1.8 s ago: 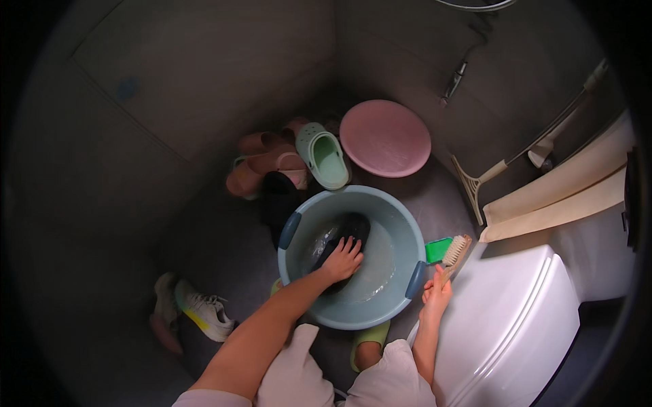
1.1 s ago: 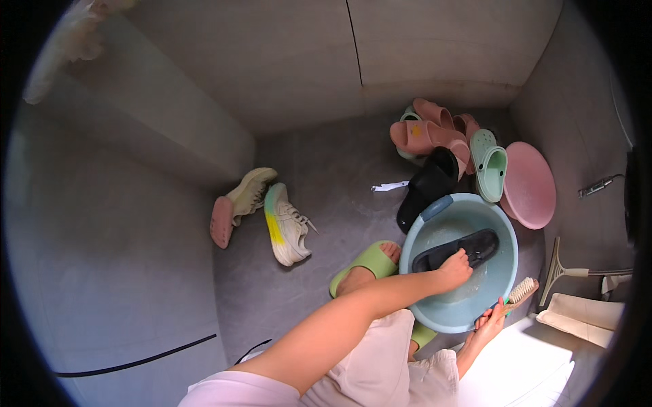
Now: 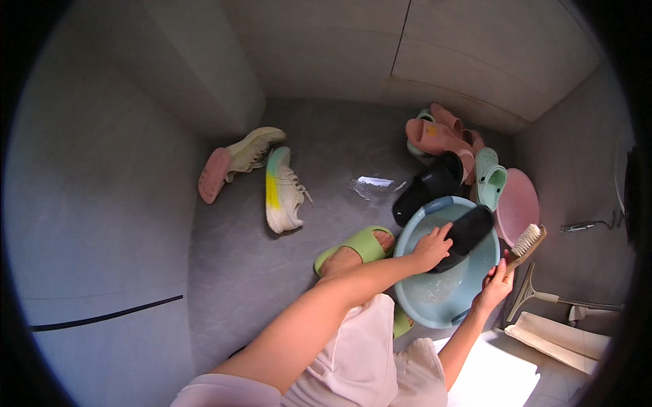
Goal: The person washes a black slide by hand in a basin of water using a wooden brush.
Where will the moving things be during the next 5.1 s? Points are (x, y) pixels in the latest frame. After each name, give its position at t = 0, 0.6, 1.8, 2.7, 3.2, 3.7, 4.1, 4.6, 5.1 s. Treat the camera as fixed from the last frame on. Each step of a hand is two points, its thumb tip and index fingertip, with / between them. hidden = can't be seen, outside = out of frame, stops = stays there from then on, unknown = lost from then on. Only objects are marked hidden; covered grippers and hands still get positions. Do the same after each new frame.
black slide sandal: (461, 235) (432, 254) (440, 241) (434, 246) (430, 250) (434, 256) (432, 258) (434, 256) (443, 252)
wooden scrub brush: (521, 250) (522, 297) (495, 333) (472, 311) (472, 311) (471, 317) (486, 317) (461, 266) (449, 250)
left hand: (446, 253)/(444, 246) (411, 281)/(437, 262) (421, 251)/(439, 258) (422, 233)/(438, 224) (414, 240)/(435, 226) (416, 248)/(423, 237) (414, 249)/(418, 238) (418, 248)/(425, 236) (423, 248)/(435, 236)
right hand: (503, 259)/(505, 251) (507, 298)/(508, 292) (483, 331)/(484, 326) (458, 315)/(472, 315) (460, 316)/(474, 318) (458, 323)/(474, 322) (470, 320)/(485, 320) (446, 279)/(462, 269) (441, 271)/(456, 261)

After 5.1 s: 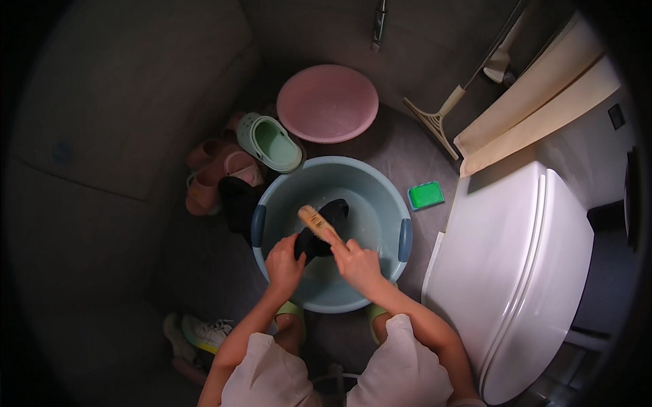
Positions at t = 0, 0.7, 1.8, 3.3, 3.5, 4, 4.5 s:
black slide sandal: (322, 230) (321, 232) (317, 233) (317, 239) (317, 235) (326, 219) (324, 213)
wooden scrub brush: (320, 226) (319, 227) (391, 179) (352, 212) (344, 209) (338, 208) (331, 216)
left hand: (304, 253)/(298, 235) (301, 253)/(296, 236) (299, 242)/(290, 234) (294, 243)/(291, 240) (291, 243)/(295, 241) (300, 237)/(309, 245) (301, 234)/(313, 242)
right hand: (340, 244)/(337, 222) (339, 246)/(336, 223) (397, 211)/(403, 189) (358, 230)/(356, 211) (359, 235)/(358, 211) (360, 240)/(351, 218) (355, 244)/(348, 223)

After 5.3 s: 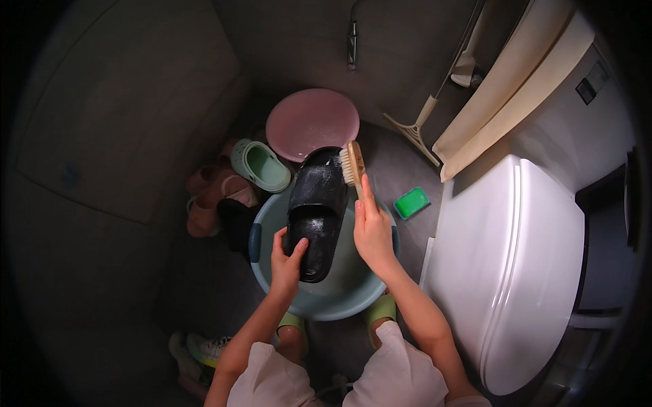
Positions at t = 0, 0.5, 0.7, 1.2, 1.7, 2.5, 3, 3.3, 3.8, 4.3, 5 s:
black slide sandal: (317, 212) (304, 232) (312, 228) (310, 231) (299, 230) (306, 233) (310, 224) (314, 205) (295, 184) (272, 65) (321, 156)
wooden scrub brush: (356, 171) (348, 191) (348, 185) (344, 190) (322, 214) (327, 211) (291, 248) (299, 234) (306, 224) (304, 125) (337, 201)
left hand: (304, 237)/(292, 227) (293, 261)/(279, 245) (291, 263)/(280, 245) (281, 264)/(278, 243) (270, 262)/(275, 241) (280, 261)/(280, 241) (287, 254)/(279, 235) (296, 238)/(295, 222) (276, 206)/(293, 194) (242, 92)/(289, 77) (322, 200)/(319, 168)
right hand: (356, 210)/(367, 178) (358, 218)/(365, 189) (360, 216)/(362, 189) (353, 225)/(352, 197) (343, 245)/(340, 218) (339, 249)/(334, 225) (325, 271)/(309, 248) (320, 265)/(312, 239) (328, 257)/(329, 227) (365, 201)/(361, 113) (362, 240)/(344, 181)

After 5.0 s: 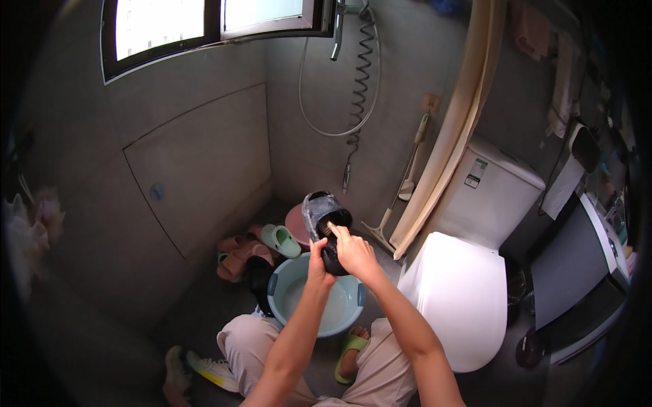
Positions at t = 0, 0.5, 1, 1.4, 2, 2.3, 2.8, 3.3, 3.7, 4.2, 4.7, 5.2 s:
black slide sandal: (326, 224) (313, 236) (311, 250) (309, 257) (313, 260) (311, 260) (318, 262) (306, 224) (316, 224) (323, 224) (306, 232) (311, 236)
wooden scrub brush: (333, 230) (340, 240) (312, 232) (310, 229) (320, 226) (330, 219) (338, 214) (334, 215) (324, 234) (325, 232) (311, 247) (313, 246)
left hand: (325, 240)/(324, 231) (317, 249)/(301, 238) (306, 259)/(295, 254) (304, 270)/(295, 263) (304, 277)/(297, 267) (305, 275)/(298, 267) (306, 267)/(305, 262) (297, 225)/(308, 229) (306, 225)/(317, 229) (310, 238)/(323, 236) (291, 237)/(310, 235) (300, 244)/(312, 241)
right hand: (340, 244)/(336, 224) (359, 248)/(357, 230) (324, 254)/(322, 232) (321, 250)/(323, 227) (329, 244)/(332, 223) (337, 236)/(341, 217) (341, 235)/(343, 218) (340, 238)/(345, 216) (332, 250)/(330, 231) (324, 243)/(327, 230) (322, 266)/(323, 249) (317, 264)/(323, 243)

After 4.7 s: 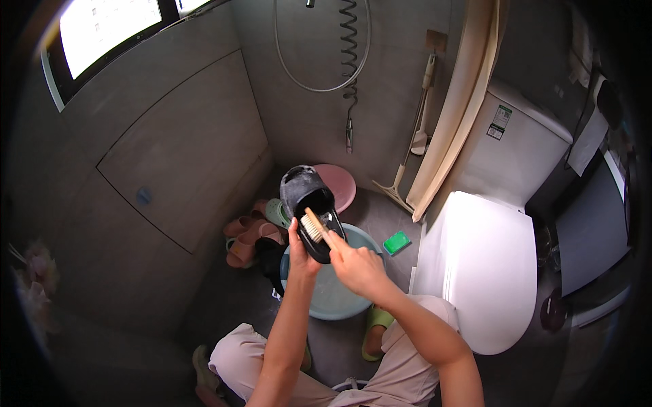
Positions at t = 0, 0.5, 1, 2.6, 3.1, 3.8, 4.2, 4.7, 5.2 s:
black slide sandal: (311, 209) (317, 212) (331, 218) (288, 211) (279, 215) (266, 217) (280, 228) (278, 237) (282, 231)
wooden scrub brush: (318, 229) (320, 226) (344, 214) (305, 234) (310, 228) (313, 212) (312, 213) (293, 241) (322, 196)
left hand: (294, 218)/(316, 211) (306, 223)/(319, 217) (320, 224)/(322, 215) (272, 220)/(293, 212) (271, 222)/(285, 212) (262, 224)/(269, 219) (283, 223)/(292, 219) (275, 224)/(286, 219) (275, 220)/(286, 216)
right hand: (333, 251)/(332, 229) (327, 247)/(332, 220) (339, 228)/(344, 207) (326, 257)/(316, 234) (336, 247)/(322, 225) (336, 244)/(327, 217) (339, 240)/(324, 215) (328, 255)/(303, 235) (348, 230)/(332, 202)

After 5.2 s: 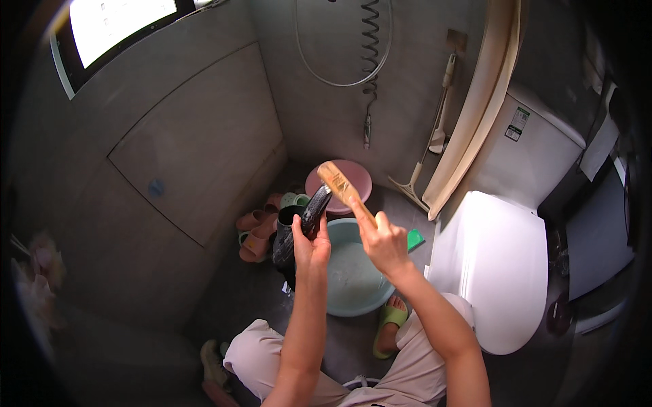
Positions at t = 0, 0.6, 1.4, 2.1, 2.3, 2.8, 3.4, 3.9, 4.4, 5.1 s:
black slide sandal: (300, 226) (300, 223) (292, 225) (294, 219) (301, 215) (292, 201) (320, 193) (308, 192) (305, 194) (329, 190)
wooden scrub brush: (344, 190) (329, 202) (323, 221) (330, 219) (334, 203) (331, 220) (348, 191) (337, 220) (337, 210) (328, 212)
left hand: (293, 214)/(304, 210) (298, 227)/(312, 214) (303, 219)/(310, 213) (306, 219)/(315, 211) (311, 219)/(319, 212) (299, 219)/(313, 213) (318, 215)/(322, 212) (309, 216)/(305, 209) (325, 228)/(311, 215) (304, 213)/(325, 202)
right hand: (369, 226)/(355, 197) (353, 236)/(341, 210) (345, 254)/(332, 228) (347, 260)/(340, 230) (348, 242)/(345, 211) (348, 258)/(343, 227) (358, 229)/(359, 196) (355, 256)/(348, 226) (355, 243)/(345, 214) (339, 247)/(338, 215)

